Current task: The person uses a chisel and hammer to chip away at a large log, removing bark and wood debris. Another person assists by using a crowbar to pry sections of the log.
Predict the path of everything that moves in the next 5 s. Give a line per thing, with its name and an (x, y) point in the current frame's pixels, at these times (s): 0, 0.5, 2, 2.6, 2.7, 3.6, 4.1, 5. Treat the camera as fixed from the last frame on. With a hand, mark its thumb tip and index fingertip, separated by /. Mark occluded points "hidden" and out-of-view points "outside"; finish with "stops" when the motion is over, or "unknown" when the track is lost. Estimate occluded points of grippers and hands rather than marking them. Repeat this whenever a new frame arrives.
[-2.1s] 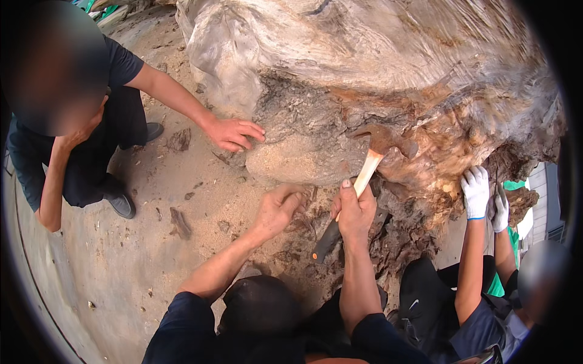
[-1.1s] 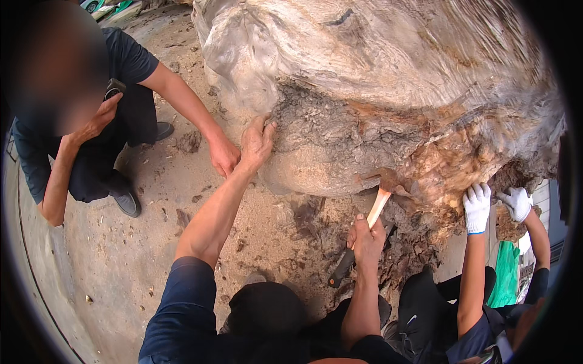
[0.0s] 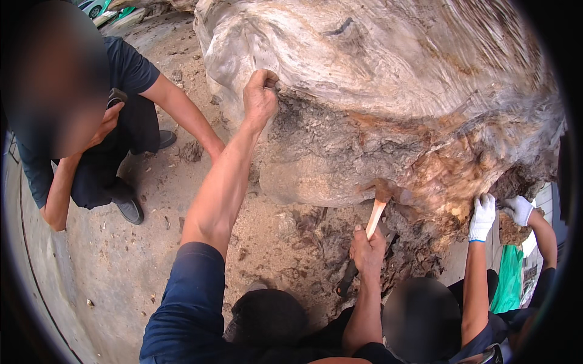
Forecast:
claw hammer with black grip: (370, 232) (371, 232) (368, 242) (369, 242) (373, 244) (376, 250) (380, 247) (385, 245)
left hand: (267, 88)/(275, 79) (291, 141)/(295, 122) (332, 184)/(351, 168) (323, 214)/(334, 201) (327, 209)/(336, 196) (352, 194)/(345, 185) (373, 169)/(365, 151) (359, 152)/(363, 146)
right hand: (357, 227)/(358, 232) (358, 227)/(359, 234) (359, 230)/(359, 239) (362, 229)/(361, 237) (367, 229)/(365, 238) (378, 229)/(374, 237) (384, 228)/(377, 235) (389, 228)/(383, 234)

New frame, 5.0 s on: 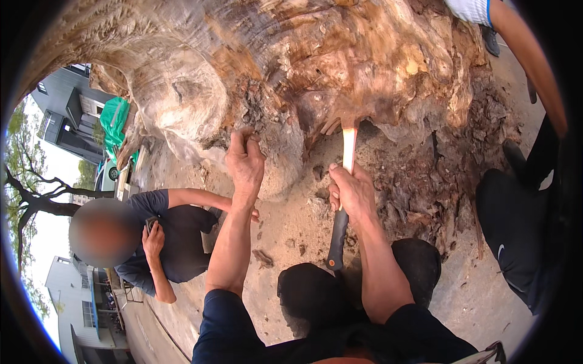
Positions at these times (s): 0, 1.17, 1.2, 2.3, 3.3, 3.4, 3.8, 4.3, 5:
claw hammer with black grip: (346, 182) (275, 139) (275, 138) (332, 177) (317, 182) (320, 182) (305, 208) (330, 206) (325, 171)
left hand: (252, 139)/(253, 132) (265, 177)/(279, 184) (261, 176)/(274, 182) (318, 204)/(316, 197) (322, 215)/(319, 222) (325, 213)/(324, 218) (308, 245)/(304, 250) (270, 170)/(262, 159) (284, 109)/(236, 87)
right hand: (332, 165)/(334, 174) (270, 113)/(269, 126) (267, 113)/(266, 125) (321, 155)/(323, 166) (306, 159)/(308, 172) (309, 157)/(312, 170) (297, 185)/(294, 195) (327, 188)/(327, 193) (314, 168)/(313, 170)

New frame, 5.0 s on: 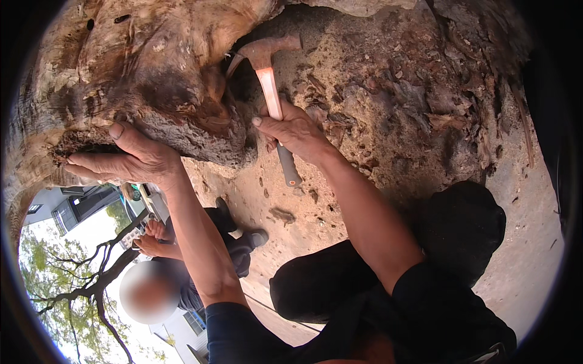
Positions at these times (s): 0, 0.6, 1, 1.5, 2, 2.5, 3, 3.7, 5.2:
claw hammer with black grip: (275, 111) (269, 108) (282, 105) (279, 109) (287, 103) (311, 87) (296, 101) (294, 93) (358, 129)
left hand: (118, 121)/(69, 155) (111, 130)/(68, 153) (117, 123)/(68, 149) stops
right hand: (253, 121)/(259, 120) (258, 101)/(242, 100) (261, 110)/(264, 107) (258, 116)/(253, 101) (271, 103)/(269, 101) (308, 98)/(311, 98) (273, 110)/(276, 108) (295, 97)/(291, 89) (263, 139)/(270, 121)

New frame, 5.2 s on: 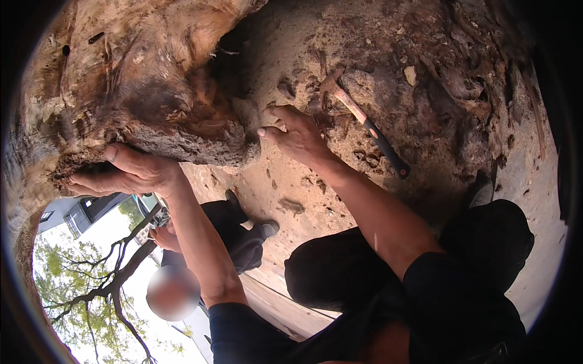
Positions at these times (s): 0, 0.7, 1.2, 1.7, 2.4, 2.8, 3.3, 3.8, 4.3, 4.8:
claw hammer with black grip: (363, 118) (360, 125) (365, 124) (423, 43) (406, 64) (406, 63) (400, 45) (397, 37) (432, 67) (423, 43)
left hand: (112, 144)/(70, 173) (114, 139)/(76, 170) (114, 133)/(72, 168) (128, 150)/(83, 188) outside outside (246, 9)/outside (269, 0)/outside (274, 17)/(287, 8) outside
right hand: (264, 134)/(270, 115) (327, 119)/(336, 95) (353, 121)/(355, 123) (405, 55)/(409, 39) (380, 55)/(395, 77) (378, 54)/(395, 76) (369, 33)/(390, 55) (366, 23)/(380, 44) (398, 53)/(413, 72) (396, 29)/(409, 54)

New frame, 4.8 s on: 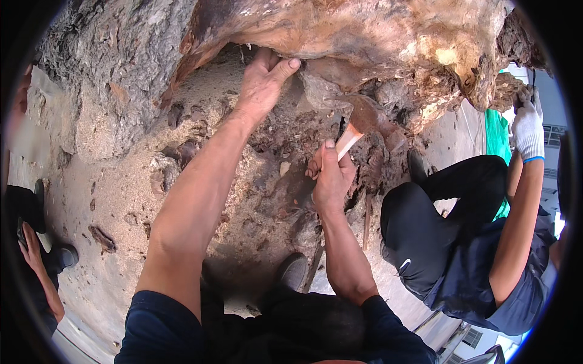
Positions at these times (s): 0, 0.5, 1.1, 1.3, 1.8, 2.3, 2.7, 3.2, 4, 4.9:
claw hammer with black grip: (334, 156) (328, 139) (328, 140) (330, 140) (324, 139) (296, 117) (265, 97) (261, 104) (264, 96) (273, 121)
left hand: (302, 60)/(287, 47) (308, 64)/(284, 46) (312, 68)/(297, 57) (314, 67)/(291, 49) (315, 68)/(295, 53) (282, 152)/(276, 132) (252, 106)/(248, 105) (249, 120)/(247, 117) (247, 110)/(249, 103) (263, 149)/(256, 123)
right hand: (329, 140)/(322, 157) (324, 122)/(315, 138) (329, 128)/(319, 146) (331, 124)/(321, 145) (325, 118)/(316, 142) (308, 95)/(288, 108) (289, 79)/(277, 86) (279, 89)/(269, 98) (285, 80)/(273, 92) (276, 105)/(268, 119)

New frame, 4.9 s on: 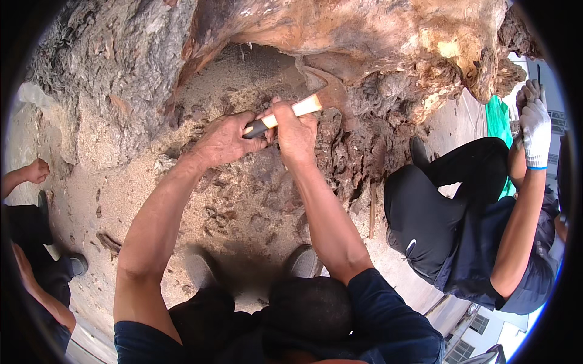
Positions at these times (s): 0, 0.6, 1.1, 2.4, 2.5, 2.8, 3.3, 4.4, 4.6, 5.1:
claw hammer with black grip: (275, 119) (304, 151) (275, 199) (279, 194) stops
left hand: (265, 145)/(257, 119) (318, 55)/(292, 39) (260, 47)/(264, 38) (260, 38)/(262, 32) (259, 38)/(262, 32) (261, 40)/(263, 37) (245, 50)/(259, 50) (254, 43)/(260, 41) (263, 45)/(268, 48) (252, 42)/(255, 42)
right hand: (276, 101)/(269, 116) (288, 139)/(285, 153) (260, 162)/(269, 177) (297, 52)/(269, 44) (297, 53)/(268, 44) (283, 51)/(263, 46) (266, 55)/(269, 68) (277, 53)/(262, 59) (302, 48)/(268, 51) (282, 55)/(263, 51)

